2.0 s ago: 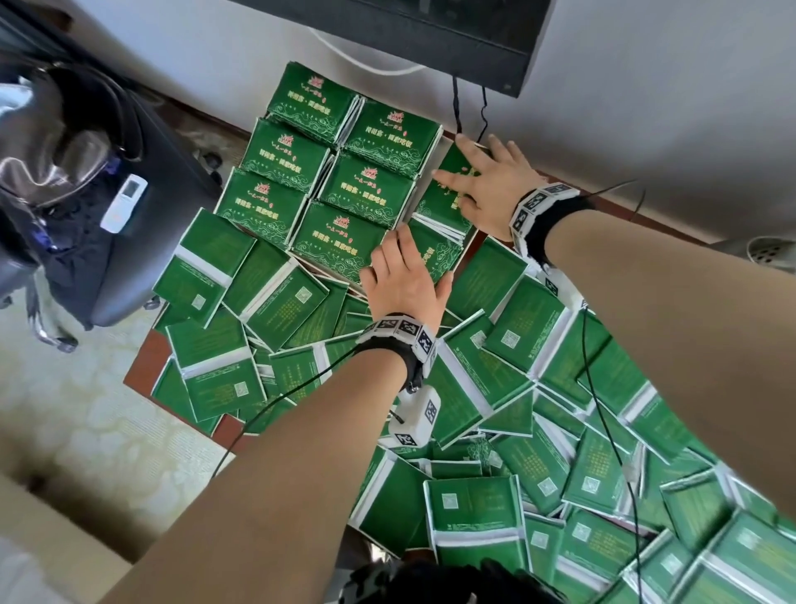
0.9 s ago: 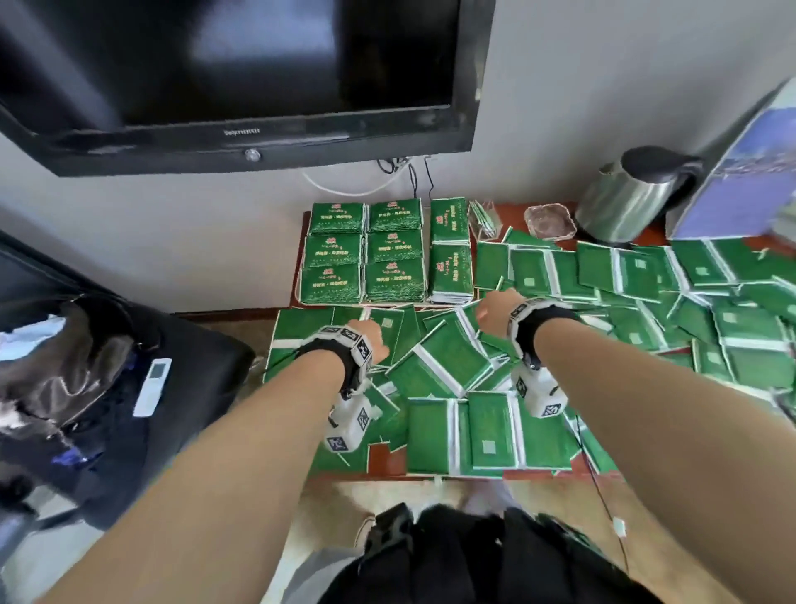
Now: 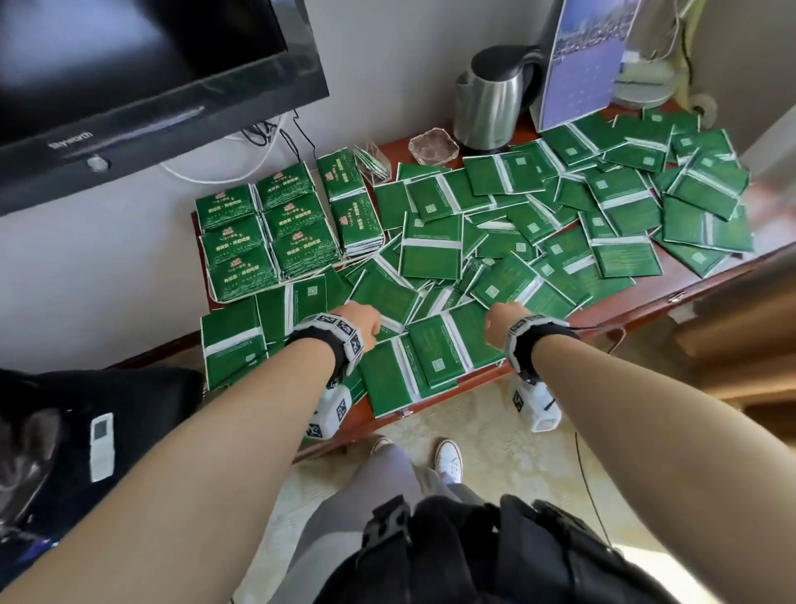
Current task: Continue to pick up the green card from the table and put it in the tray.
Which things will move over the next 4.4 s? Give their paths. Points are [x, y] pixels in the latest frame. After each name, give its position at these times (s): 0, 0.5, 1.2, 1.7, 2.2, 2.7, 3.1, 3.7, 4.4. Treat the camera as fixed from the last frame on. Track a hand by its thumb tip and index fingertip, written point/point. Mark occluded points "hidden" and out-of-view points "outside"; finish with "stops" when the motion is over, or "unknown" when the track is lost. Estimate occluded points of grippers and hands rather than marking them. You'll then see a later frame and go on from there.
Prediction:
green card with white stripe: [383, 305] [383, 305] [375, 316] [379, 301] [383, 274] [373, 279] [371, 273] [283, 184] [25, 147]
green card with white stripe: [454, 342] [454, 342] [448, 341] [457, 331] [452, 328] [471, 323] [470, 312] [375, 193] [95, 112]
left hand: [366, 333]/[372, 336] [382, 307]/[389, 284] [383, 310]/[389, 281] [383, 289]/[380, 268] [365, 313]/[384, 283] [365, 319]/[392, 290] [367, 308]/[392, 287] [266, 226]/[293, 185] [0, 180]/[18, 122]
right hand: [493, 327]/[499, 333] [470, 326]/[490, 324] [466, 331]/[497, 311] [475, 305]/[484, 301] [460, 329]/[463, 307] [447, 359]/[454, 314] [454, 348]/[453, 309] [429, 219]/[383, 166] [195, 137]/[109, 73]

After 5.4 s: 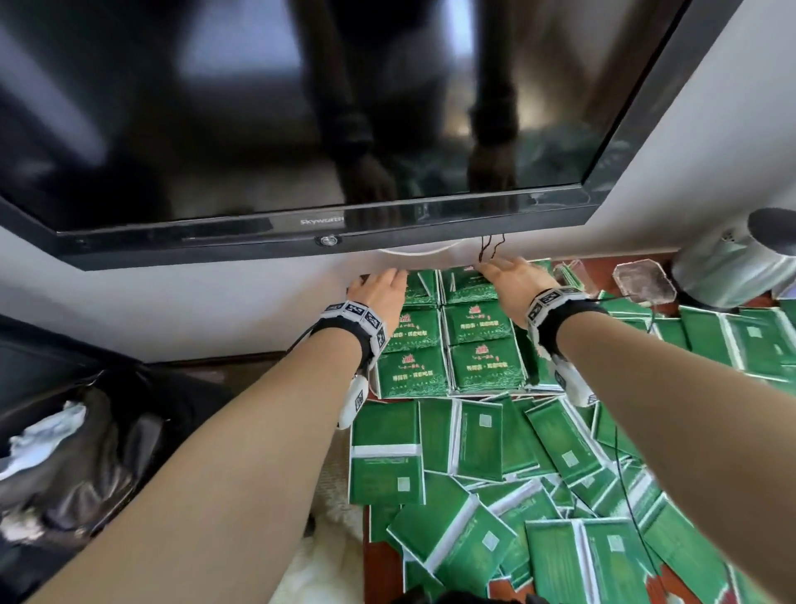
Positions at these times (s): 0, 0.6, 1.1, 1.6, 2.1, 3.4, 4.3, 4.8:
left hand: [382, 305]/[401, 267] [398, 308]/[419, 267] [421, 307]/[423, 265] [423, 306]/[425, 261] [444, 320]/[443, 306] [686, 472]/[668, 479] [640, 379]/[628, 384] [640, 361]/[587, 348]
right hand: [518, 293]/[480, 262] [493, 295]/[459, 265] [473, 303]/[448, 267] [473, 304]/[454, 256] [509, 309]/[506, 308] outside [746, 389]/[753, 401] [715, 336]/[678, 323]

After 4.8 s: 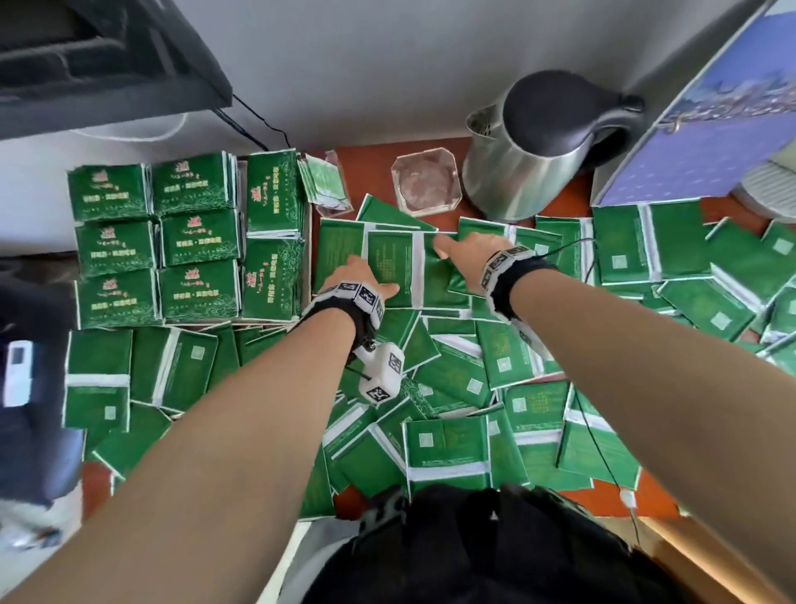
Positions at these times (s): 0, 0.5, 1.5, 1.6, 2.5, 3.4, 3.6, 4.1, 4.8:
green card with white stripe: [414, 268] [414, 268] [414, 268] [411, 267] [394, 256] [361, 248] [311, 271] [74, 335] [52, 293]
green card with white stripe: [507, 247] [504, 261] [502, 265] [507, 270] [498, 267] [433, 241] [371, 250] [168, 321] [129, 278]
left hand: [396, 287]/[350, 268] [398, 289]/[362, 281] [394, 285]/[369, 277] [382, 282]/[366, 278] [409, 304]/[385, 245] [294, 292]/[351, 227] [233, 313]/[291, 249] [14, 380]/[53, 320] outside/[30, 274]
right hand: [469, 262]/[443, 243] [488, 275]/[484, 241] [532, 264]/[557, 241] [547, 268]/[561, 240] [488, 314]/[509, 258] [478, 277]/[422, 218] [424, 291]/[361, 228] [196, 368]/[121, 307] [157, 320]/[108, 264]

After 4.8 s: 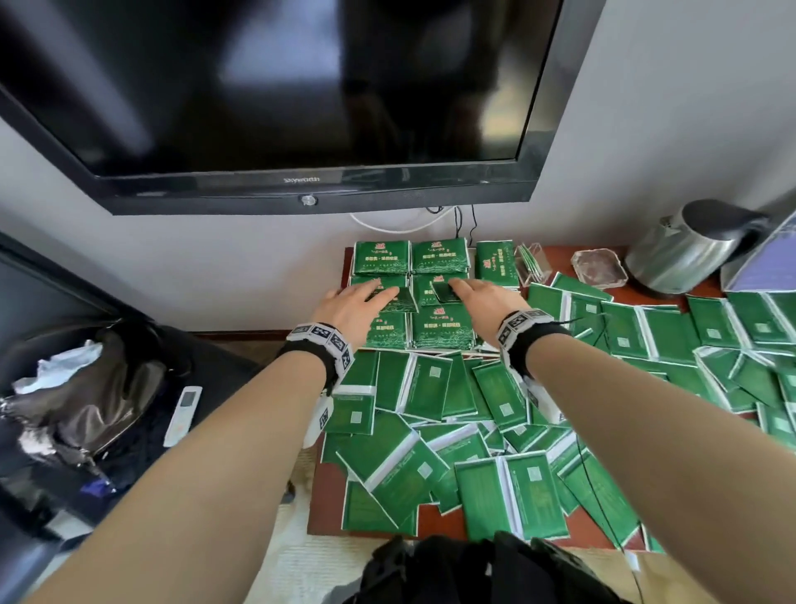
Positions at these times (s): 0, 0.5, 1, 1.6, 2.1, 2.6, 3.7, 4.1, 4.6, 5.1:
green card with white stripe: [393, 298] [387, 288] [383, 293] stops
green card with white stripe: [449, 291] [433, 287] [432, 292] [432, 291] [441, 288] stops
green card with white stripe: [566, 310] [566, 310] [566, 310] [566, 310] [566, 310] [566, 310] [566, 310] [566, 310] [572, 309] [585, 300]
left hand: [351, 318]/[393, 281] [352, 307]/[397, 277] [367, 309]/[397, 281] [385, 307]/[395, 278] [423, 310]/[425, 290] [521, 389]/[505, 389] [573, 332]/[557, 330] [560, 318]/[536, 305] [556, 322]/[524, 296] [564, 315]/[544, 278]
right hand: [489, 311]/[455, 275] [459, 296]/[434, 274] [449, 299]/[430, 274] [430, 309]/[425, 271] [487, 320]/[486, 320] [635, 418]/[643, 429] [699, 343]/[708, 349] [653, 343]/[688, 328] [653, 343]/[685, 337] [658, 340]/[687, 338]

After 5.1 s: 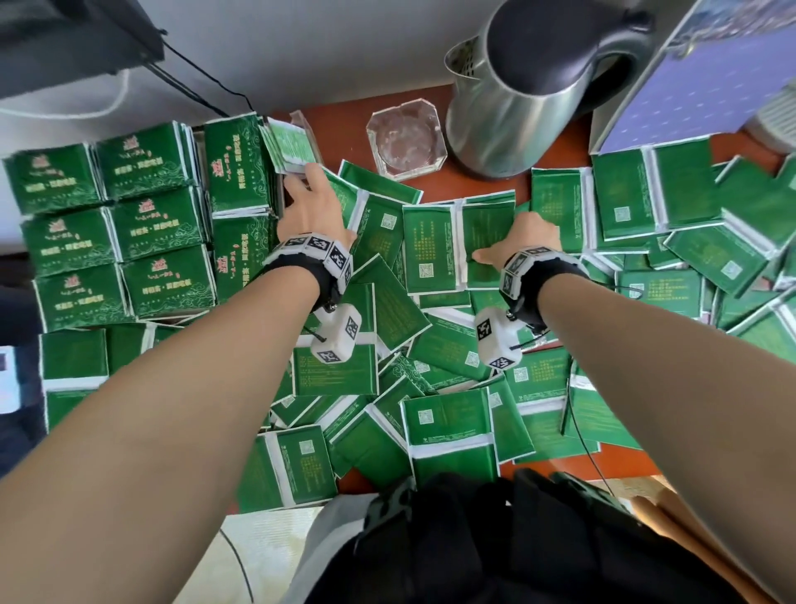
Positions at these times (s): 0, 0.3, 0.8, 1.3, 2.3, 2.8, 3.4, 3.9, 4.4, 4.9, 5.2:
green card with white stripe: [361, 218] [363, 204] [371, 203] [372, 203] [401, 194] [300, 337] outside outside [44, 310] [79, 300] [88, 298]
green card with white stripe: [459, 244] [488, 235] [475, 220] [466, 212] [491, 223] [416, 346] outside outside [115, 298] [151, 287] [157, 286]
left hand: [351, 234]/[313, 180] [327, 197]/[321, 173] [387, 243]/[367, 186] [381, 243]/[368, 189] [353, 223]/[393, 155] [186, 379]/[253, 261] outside outside [16, 340]/[32, 279] [75, 323]/[90, 269] [86, 322]/[88, 266]
right hand: [476, 252]/[512, 247] [524, 233]/[537, 214] [459, 265]/[492, 209] [453, 255]/[481, 198] [553, 256]/[514, 174] [469, 374]/[446, 255] [104, 438]/outside [27, 375]/outside [161, 310]/[116, 263] [189, 299]/[143, 256] [199, 295]/[140, 253]

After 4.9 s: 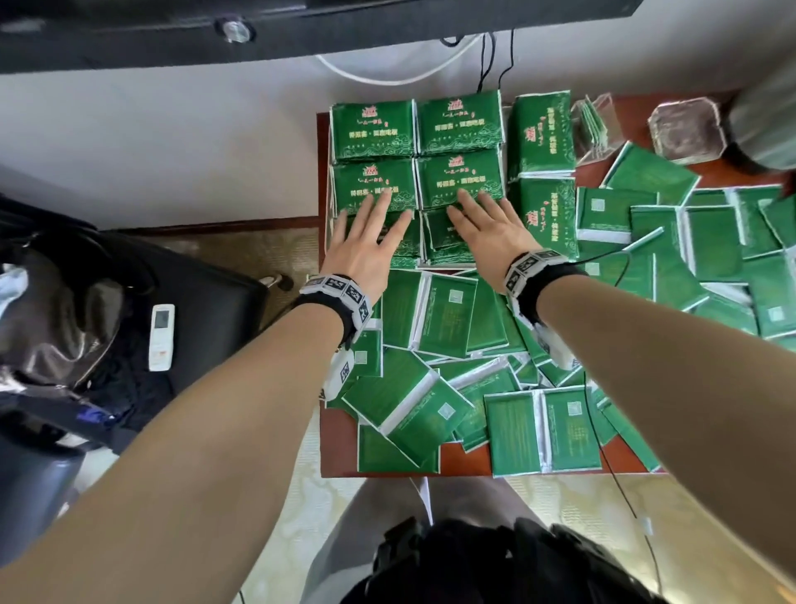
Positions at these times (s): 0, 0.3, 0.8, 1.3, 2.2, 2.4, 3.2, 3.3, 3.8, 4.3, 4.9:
green card with white stripe: [648, 412] [648, 412] [648, 412] [648, 412] [648, 412] [648, 412] [648, 412] [648, 412] [648, 412] [648, 412] [677, 395]
green card with white stripe: [716, 415] [716, 415] [716, 415] [716, 415] [716, 415] [716, 415] [716, 415] [716, 415] [716, 415] [712, 415] [764, 385]
left hand: [366, 260]/[406, 208] [371, 261]/[393, 207] [396, 264]/[389, 209] [403, 273]/[400, 212] [545, 325]/[538, 326] [605, 327]/[604, 328] [666, 354]/[653, 361] [655, 357]/[641, 365] [653, 386]/[634, 374] [653, 397]/[687, 344] [686, 356]/[673, 339]
right hand: [494, 245]/[453, 201] [498, 244]/[447, 200] [455, 254]/[445, 206] [486, 248]/[477, 195] [709, 359]/[716, 376] [782, 375]/[780, 387] outside [793, 334]/outside [718, 405]/[708, 349] [710, 399]/[702, 348] [782, 359]/outside

